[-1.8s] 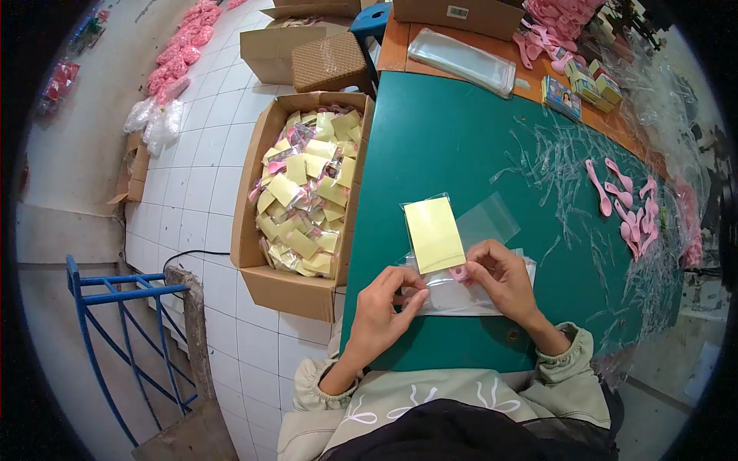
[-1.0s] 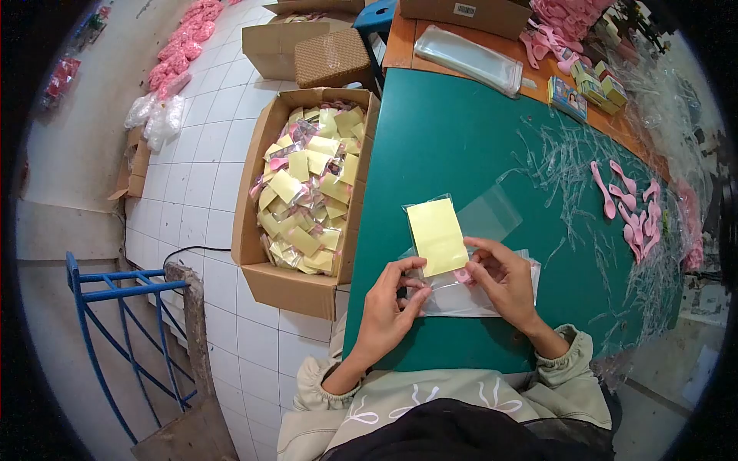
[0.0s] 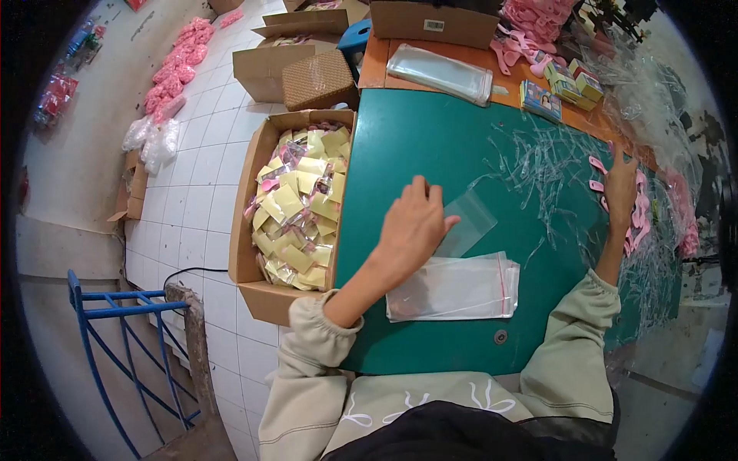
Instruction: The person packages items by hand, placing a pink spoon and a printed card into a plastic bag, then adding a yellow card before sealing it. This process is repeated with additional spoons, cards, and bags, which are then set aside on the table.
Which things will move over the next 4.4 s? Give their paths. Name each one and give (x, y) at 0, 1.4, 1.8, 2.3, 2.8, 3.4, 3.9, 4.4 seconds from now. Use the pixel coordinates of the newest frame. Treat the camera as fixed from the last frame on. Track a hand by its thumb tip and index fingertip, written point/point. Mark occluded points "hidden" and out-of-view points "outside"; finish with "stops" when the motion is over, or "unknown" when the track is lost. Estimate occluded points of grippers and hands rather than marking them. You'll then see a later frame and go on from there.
clear plastic bag: (458, 228) (463, 215) (447, 203) (447, 198) (443, 210) (463, 239) (472, 199) (466, 205)
pink plastic spoon: hidden (480, 210) (427, 226) (424, 224) (422, 235) (457, 252) (459, 212) (464, 220)
printed card with yellow back: (541, 99) (541, 99) (541, 99) (544, 98) (506, 177) (480, 227) (471, 188) (458, 195)
left hand: (446, 221)/(434, 189) (464, 206)/(475, 206) (437, 178)/(461, 184) (433, 182)/(453, 187) (440, 187)/(458, 195) (466, 229)/(464, 182) (428, 214)/(413, 161) (427, 214)/(409, 162)
right hand: (613, 163)/(615, 144) (508, 186)/(522, 175) (525, 129)/(516, 120) (561, 95)/(567, 100) (538, 161)/(539, 152) (486, 239)/(491, 220) (500, 192)/(511, 184) (492, 195)/(506, 189)

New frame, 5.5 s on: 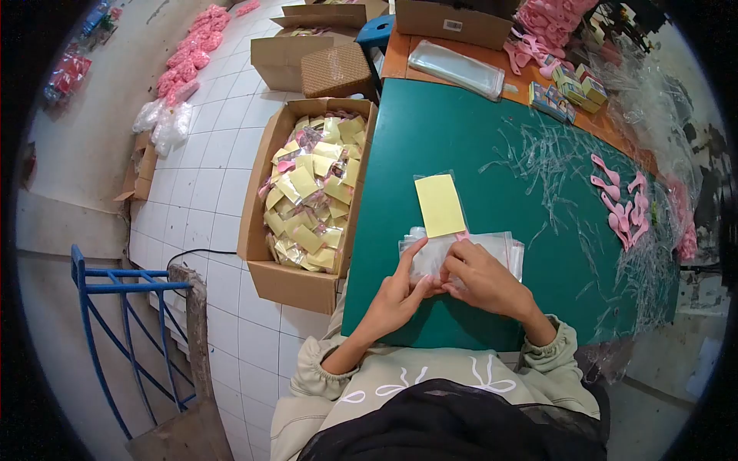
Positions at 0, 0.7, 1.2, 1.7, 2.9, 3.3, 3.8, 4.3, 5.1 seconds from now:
clear plastic bag: (442, 225) (438, 224) (437, 227) (439, 229) (435, 220) (435, 223) (432, 234) (318, 180) hidden
pink plastic spoon: (461, 235) (456, 236) (455, 242) (458, 248) (456, 247) (457, 251) (452, 259) hidden hidden
printed card with yellow back: (439, 205) (437, 205) (436, 210) (439, 216) (434, 214) (434, 218) (430, 227) (318, 178) hidden
left hand: (427, 278)/(422, 242) (422, 271)/(420, 240) (423, 266)/(417, 232) (430, 263)/(430, 232) (426, 265)/(422, 257) (426, 264)/(418, 256) (421, 269)/(416, 240) (300, 213)/(284, 193) (356, 197)/(343, 166)
right hand: (446, 289)/(448, 276) (449, 289)/(447, 272) (436, 292)/(440, 281) (535, 250)/(535, 243) (461, 253)/(463, 248) (463, 239)/(467, 237) (475, 239)/(470, 224) (602, 186)/(600, 174) (623, 159)/(624, 155)

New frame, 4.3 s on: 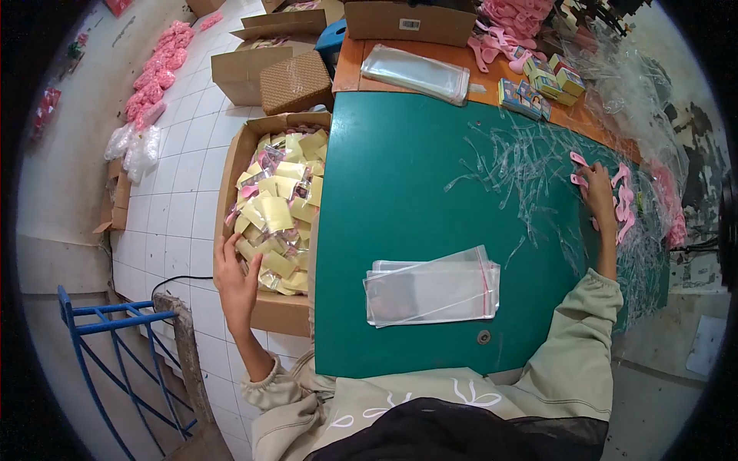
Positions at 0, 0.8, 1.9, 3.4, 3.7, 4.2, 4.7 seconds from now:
pink plastic spoon: (582, 182) (582, 169) (500, 206) (531, 205) (507, 242) (498, 258) (495, 222)
clear plastic bag: (431, 285) (431, 285) (431, 285) (431, 285) (436, 289) (434, 272) (430, 268)
left hand: (258, 255)/(239, 234) (306, 242)/(288, 209) (455, 245)/(449, 209) (455, 264)/(454, 239) (457, 268)/(453, 256) (441, 247)/(437, 244) (443, 243)/(443, 240)
right hand: (584, 186)/(581, 173) (608, 159)/(608, 155) (540, 221)/(550, 210) (539, 195)/(545, 170) (530, 218)/(534, 203) (515, 231)/(523, 218) (533, 196)/(545, 190)

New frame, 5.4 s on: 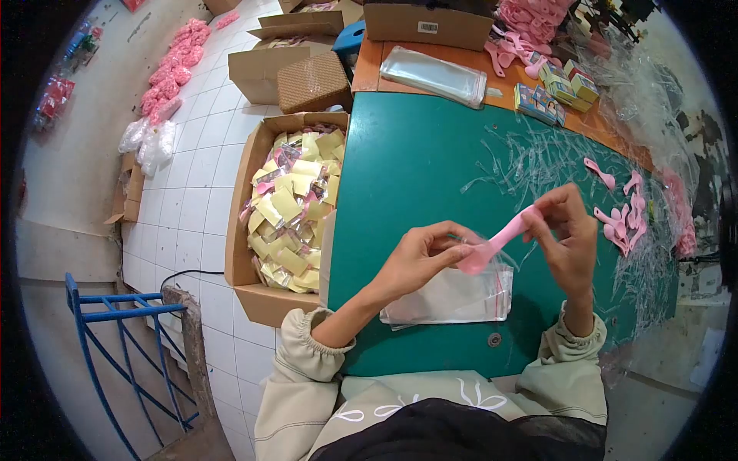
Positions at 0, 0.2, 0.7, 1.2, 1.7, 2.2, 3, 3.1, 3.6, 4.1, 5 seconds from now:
pink plastic spoon: (498, 242) (480, 251) (429, 265) (392, 263) (395, 268) (392, 285) (425, 285) (424, 286) (416, 287) (422, 297) (445, 282)
clear plastic bag: (453, 267) (452, 265) (441, 244) (413, 230) (415, 241) (409, 266) (432, 280) (432, 280) (428, 277) (431, 285) (448, 273)
printed card with yellow back: hidden (541, 99) (541, 99) (539, 105) (526, 111) (502, 192) (474, 265) (472, 266) (458, 251) (443, 276) (445, 262)
left hand: (468, 250)/(474, 238) (465, 244)/(476, 237) (445, 224)/(466, 237) (393, 220)/(423, 233) (403, 227)/(428, 231) (405, 249)/(428, 250) (429, 267)/(441, 270) (431, 269)/(441, 274) (426, 264)/(430, 263) (436, 274)/(441, 265) (404, 288)/(405, 248)
right hand: (525, 215)/(536, 208) (512, 226)/(521, 219) (514, 259)/(482, 218) (555, 113)/(557, 103) (540, 135)/(528, 98) (505, 225)/(494, 161) (500, 279)/(480, 244) (498, 280)/(477, 245) (491, 263)/(473, 216) (457, 279)/(455, 250) (480, 268)/(483, 259)

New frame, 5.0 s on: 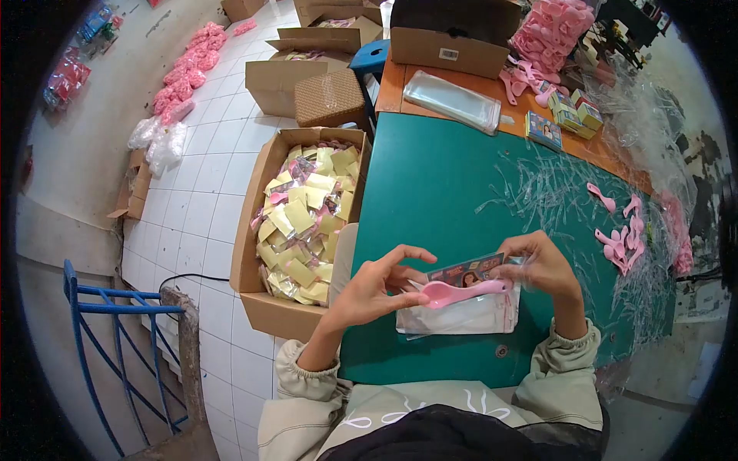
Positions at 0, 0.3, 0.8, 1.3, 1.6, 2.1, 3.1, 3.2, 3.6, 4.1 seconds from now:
pink plastic spoon: (464, 292) (463, 241) (447, 262) (451, 266) (453, 269) (450, 275) (443, 289) stops
clear plastic bag: (469, 282) (473, 242) (435, 246) (433, 254) (435, 253) (433, 259) (425, 271) stops
printed card with yellow back: (466, 273) (461, 233) (436, 229) (434, 239) (436, 238) (433, 244) (427, 256) stops
left hand: (427, 296)/(429, 260) (417, 264)/(406, 229) (417, 296)/(415, 260) (418, 289)/(415, 256) (423, 289)/(417, 252) (415, 290)/(421, 266) (413, 312)/(411, 275) (416, 311)/(413, 273) (414, 307)/(422, 281) (422, 315)/(438, 307)
right hand: (494, 280)/(498, 272) (490, 263)/(490, 247) (438, 309)/(437, 294) (432, 313)/(433, 301) (442, 323)/(442, 309) (450, 314)/(450, 299) (424, 340)/(421, 328) (425, 337)/(422, 328) (499, 315)/(502, 307) (511, 277)/(515, 240)

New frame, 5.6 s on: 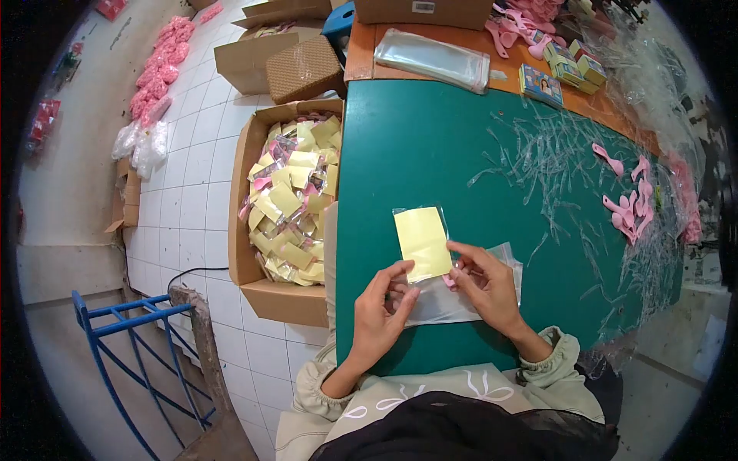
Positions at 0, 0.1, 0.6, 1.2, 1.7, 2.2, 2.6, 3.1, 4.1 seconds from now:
clear plastic bag: (423, 248) (424, 249) (260, 227) hidden hidden hidden hidden hidden hidden
printed card with yellow back: (422, 243) (423, 244) (258, 224) hidden hidden hidden hidden hidden hidden
pink plastic spoon: (616, 209) (616, 209) (614, 209) (578, 181) (595, 160) (523, 268) (525, 238) (504, 244) (418, 262)
clear plastic bag: hidden hidden (462, 289) (462, 289) (462, 289) (461, 291) (448, 258) (461, 259) (445, 231)
left hand: (414, 292)/(406, 265) (411, 293)/(402, 258) (256, 259)/(240, 241) (347, 232)/(338, 199) (477, 269)/(470, 251) (469, 259)/(464, 250) (450, 242)/(440, 220) (463, 251)/(458, 216) (424, 210)/(450, 215)
right hand: (453, 274)/(451, 251) (459, 275)/(455, 249) (620, 209)/(621, 201) (592, 168)/(591, 164) (608, 157)/(605, 152) (534, 243)/(536, 237) (549, 203)/(552, 194) (533, 210)/(544, 201) (522, 195)/(489, 163)

